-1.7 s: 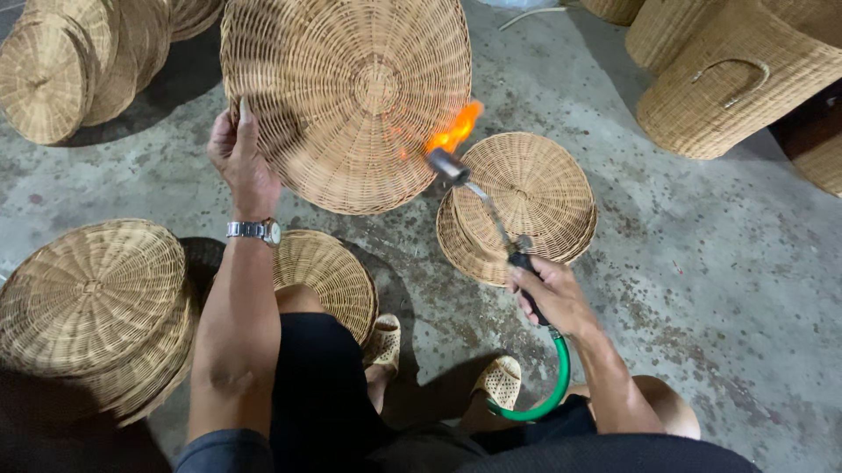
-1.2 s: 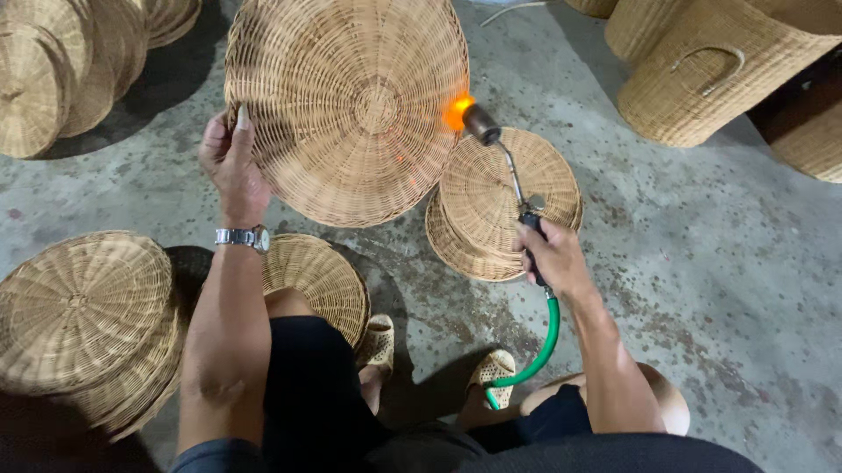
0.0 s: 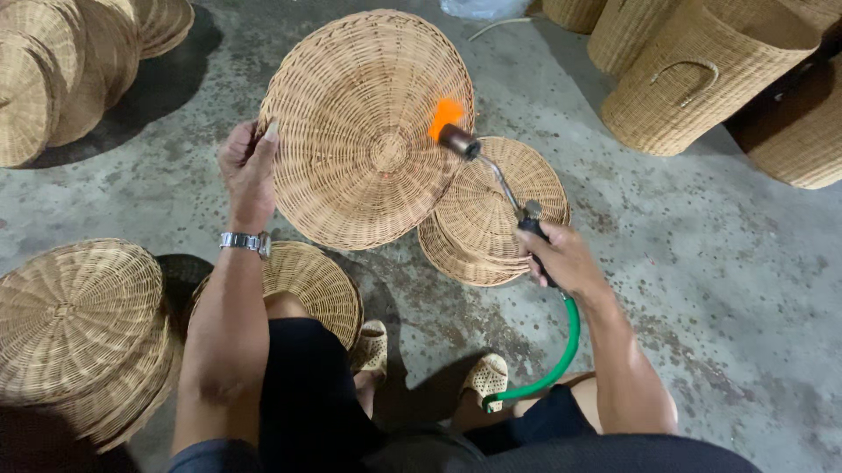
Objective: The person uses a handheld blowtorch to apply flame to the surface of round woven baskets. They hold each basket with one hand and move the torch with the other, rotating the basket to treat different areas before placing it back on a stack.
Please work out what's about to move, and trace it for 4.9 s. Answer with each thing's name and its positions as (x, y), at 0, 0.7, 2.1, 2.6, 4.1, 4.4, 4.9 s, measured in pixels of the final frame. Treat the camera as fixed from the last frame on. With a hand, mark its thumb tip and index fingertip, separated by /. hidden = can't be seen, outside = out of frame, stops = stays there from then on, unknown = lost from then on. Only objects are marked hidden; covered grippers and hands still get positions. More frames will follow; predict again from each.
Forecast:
round woven wicker basket lid: (370, 133) (370, 146) (356, 122) (350, 108) (468, 236) (455, 236) (393, 192)
blowtorch with green hose: (512, 201) (513, 176) (508, 205) (497, 218) (531, 130) (526, 129) (486, 204)
left hand: (271, 132)/(273, 123) (282, 139)/(288, 132) (255, 133)/(257, 124) (250, 132)/(251, 121) (382, 203)/(374, 155) (402, 209)/(383, 215) (344, 165)/(339, 166)
right hand: (519, 234)/(523, 254) (518, 211)/(524, 229) (512, 238)/(518, 260) (504, 254)/(505, 274) (518, 204)/(549, 192) (515, 199)/(537, 195) (506, 247)/(514, 267)

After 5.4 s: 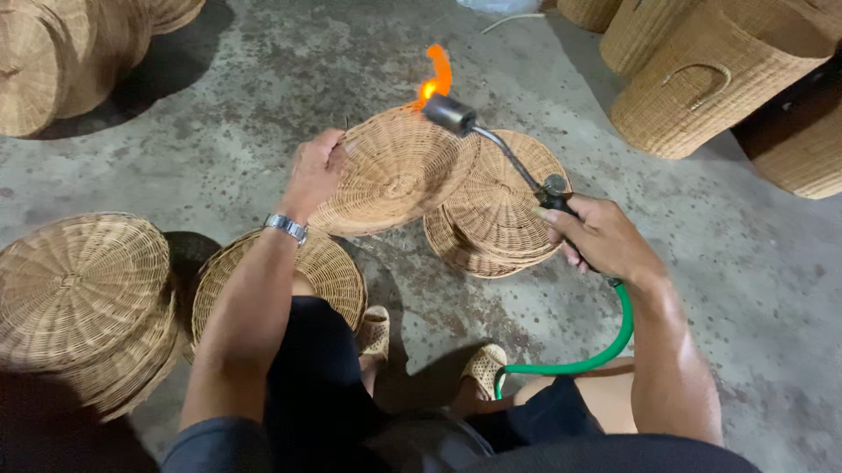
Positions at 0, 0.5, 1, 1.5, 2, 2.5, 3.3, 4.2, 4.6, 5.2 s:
round woven wicker basket lid: (392, 171) (387, 161) (404, 149) (406, 130) (405, 117) (402, 115) (395, 101) (365, 65) (345, 56) (365, 57)
blowtorch with green hose: (526, 175) (550, 167) (552, 190) (571, 204) (564, 171) (540, 173) (568, 128) (568, 154) (534, 204) (504, 206)
left hand: (339, 145)/(344, 135) (333, 139)/(335, 130) (331, 127)/(330, 134) (317, 118)/(318, 129) (306, 112)/(314, 113) (301, 113)/(311, 111) (278, 114)/(290, 110) (248, 105)/(260, 99) (241, 108)/(247, 95) (262, 107)/(274, 103)
right hand: (543, 212)/(553, 239) (563, 202)/(570, 226) (556, 219)/(561, 246) (575, 233)/(574, 258) (567, 203)/(568, 228) (553, 210)/(556, 236) (577, 165)/(583, 191) (572, 193)/(576, 219) (549, 242)/(555, 267) (517, 245)/(524, 268)

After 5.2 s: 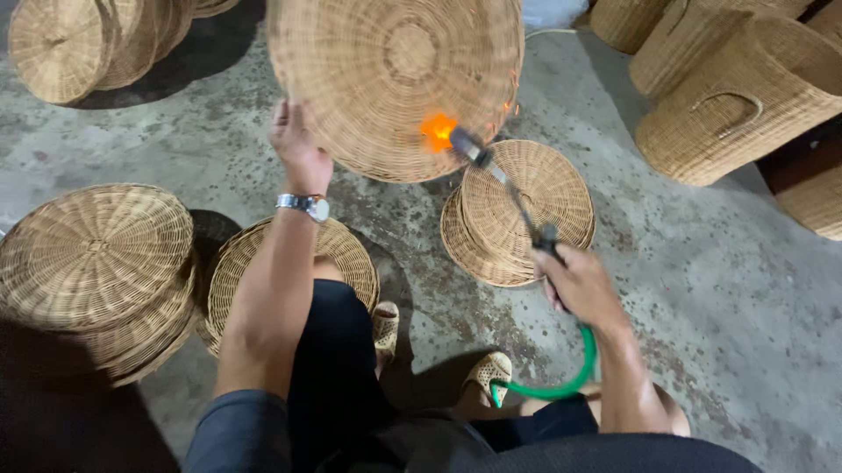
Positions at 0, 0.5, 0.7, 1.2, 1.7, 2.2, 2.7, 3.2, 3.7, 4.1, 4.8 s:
round woven wicker basket lid: (399, 56) (385, 71) (385, 100) (358, 176) (411, 132) (383, 115) (412, 148) (360, 209) (374, 212) (367, 145) (405, 129)
blowtorch with green hose: (524, 214) (489, 225) (504, 221) (531, 223) (504, 217) (495, 252) (522, 186) (560, 184) (596, 187) (522, 178) (448, 176)
left hand: (294, 97)/(305, 94) (304, 97)/(313, 96) (327, 109)/(309, 81) (330, 152)/(332, 128) (345, 116)/(345, 113) (311, 101)/(299, 75) (342, 130)/(347, 106) (354, 180)/(344, 168) (368, 185)/(359, 181) (317, 117)/(317, 125) (313, 117)/(319, 125)
right hand: (534, 254)/(538, 278) (511, 264)/(515, 283) (515, 255)/(521, 274) (538, 258)/(540, 279) (509, 245)/(512, 269) (516, 282)/(518, 298) (526, 215)/(529, 235) (562, 218)/(561, 239) (589, 225)/(586, 249) (531, 229)/(529, 235) (467, 214)/(475, 233)

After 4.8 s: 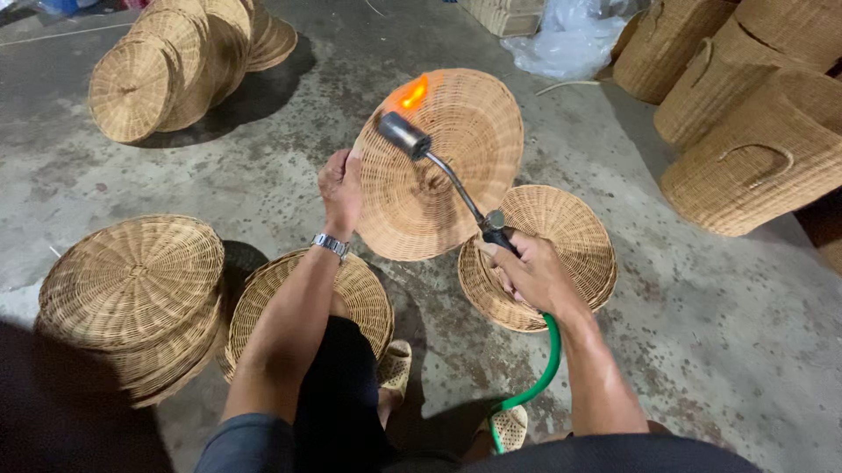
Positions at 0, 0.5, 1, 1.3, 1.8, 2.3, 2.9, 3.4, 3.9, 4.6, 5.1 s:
round woven wicker basket lid: (437, 166) (431, 161) (429, 147) (425, 133) (431, 134) (435, 148) (429, 127) (421, 118) (417, 109) (416, 104) (409, 97)
blowtorch with green hose: (474, 210) (520, 183) (554, 186) (555, 219) (516, 204) (524, 150) (564, 213) (568, 232) (520, 226) (503, 249) (558, 243)
left hand: (354, 153)/(359, 160) (349, 151)/(354, 155) (336, 143)/(345, 151) (327, 139)/(339, 144) (331, 139)/(343, 144) (339, 146)/(348, 149) (325, 140)/(338, 140) (316, 140)/(330, 141) (312, 137)/(326, 139) (312, 137)/(324, 136) (307, 135)/(320, 134)
right hand: (490, 246)/(497, 265) (521, 229)/(524, 246) (549, 220)/(551, 242) (551, 249)/(550, 271) (523, 245)/(528, 267) (526, 195)/(530, 218) (561, 252)/(561, 273) (569, 267)/(570, 290) (527, 258)/(528, 279) (509, 279)/(512, 301) (556, 281)/(553, 303)

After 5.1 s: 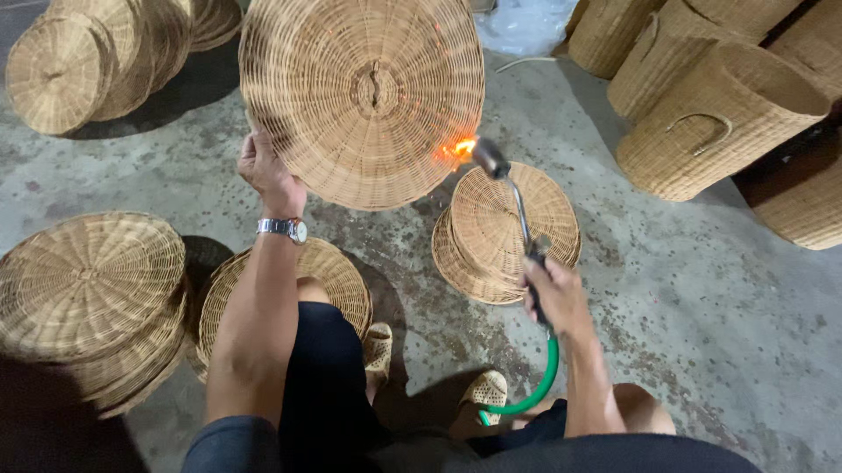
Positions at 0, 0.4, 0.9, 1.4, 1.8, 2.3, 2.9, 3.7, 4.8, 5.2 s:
round woven wicker basket lid: (364, 84) (392, 100) (437, 134) (481, 231) (470, 249) (416, 146) (381, 107) (383, 103) (393, 109) (398, 119)
blowtorch with green hose: (524, 226) (574, 166) (579, 142) (536, 139) (541, 149) (484, 203) (500, 237) (542, 217) (534, 205) (550, 192)
left hand: (257, 129)/(273, 127) (273, 130)/(287, 130) (301, 143)/(315, 133) (420, 204)/(411, 142) (430, 202)/(422, 199) (335, 144)/(344, 144) (286, 135)/(296, 124) (281, 132)/(288, 120) (289, 132)/(298, 127) (299, 136)/(308, 130)
right hand: (524, 263)/(523, 284) (551, 209)/(552, 223) (547, 180)/(557, 176) (527, 198)/(559, 173) (532, 201)/(550, 193) (494, 245)/(497, 265) (506, 269)/(510, 290) (542, 244)/(539, 265) (544, 234)/(543, 257) (547, 226)/(547, 249)

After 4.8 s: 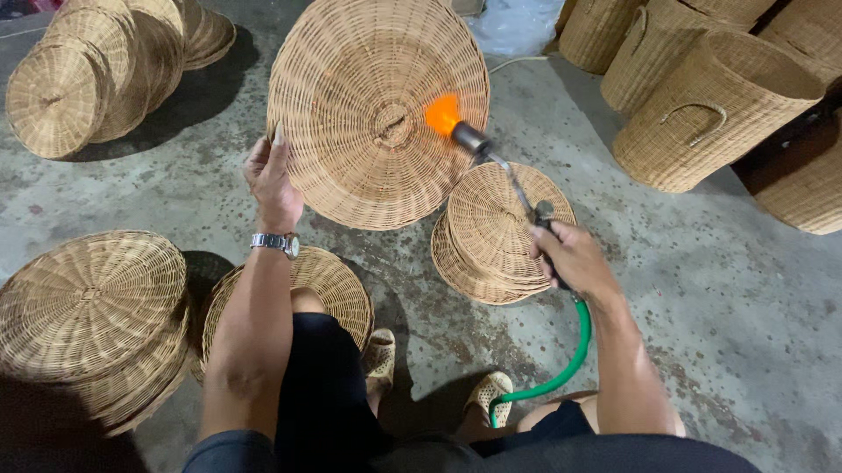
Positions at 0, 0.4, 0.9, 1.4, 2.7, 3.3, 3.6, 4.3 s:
round woven wicker basket lid: (380, 112) (386, 121) (392, 139) (401, 156) (405, 153) (408, 144) (395, 130) (379, 110)
blowtorch with green hose: (524, 200) (539, 187) (533, 197) (517, 176) (511, 211) (464, 200) (456, 189) (467, 235)
left hand: (278, 138)/(287, 133) (287, 142)/(297, 136) (298, 142)/(306, 140) (321, 148)/(326, 149) (320, 147)/(324, 144) (322, 143)/(329, 141) (309, 144)/(318, 140) (285, 138)/(293, 131)
right hand: (535, 228)/(536, 251) (538, 220)/(539, 243) (541, 220)/(541, 244) (532, 210)/(534, 233) (522, 234)/(520, 257) (482, 233)/(484, 256) (465, 226)/(471, 248) (483, 263)/(489, 285)

